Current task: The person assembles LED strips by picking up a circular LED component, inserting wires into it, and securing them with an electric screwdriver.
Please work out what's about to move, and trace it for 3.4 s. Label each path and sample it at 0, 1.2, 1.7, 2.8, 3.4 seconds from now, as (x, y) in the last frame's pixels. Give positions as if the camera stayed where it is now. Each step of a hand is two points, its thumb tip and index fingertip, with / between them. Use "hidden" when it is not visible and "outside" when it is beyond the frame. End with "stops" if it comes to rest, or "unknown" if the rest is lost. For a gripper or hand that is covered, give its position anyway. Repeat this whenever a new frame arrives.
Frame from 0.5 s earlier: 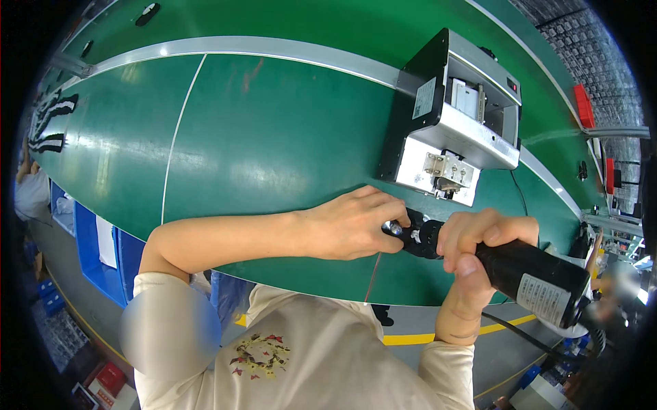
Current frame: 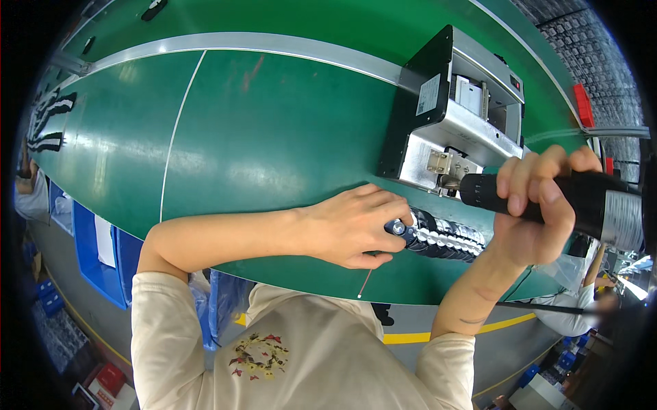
black electric screwdriver: (560, 200) (491, 279) (547, 280) (543, 270) (544, 272)
round black LED component with wire: (392, 230) (392, 224) (345, 69) (404, 23) (404, 23)
round black LED component with wire: (154, 9) (154, 9) (154, 9) (225, 35) (350, 180)
left hand: (378, 256)/(393, 246) (380, 253)/(392, 247) (320, 82)/(327, 47) (240, 36)/(242, 37) (313, 181)/(320, 166)
right hand: (547, 186)/(574, 141) (459, 292)/(503, 270) (534, 287)/(572, 258) (525, 276)/(562, 238) (527, 270)/(556, 233)

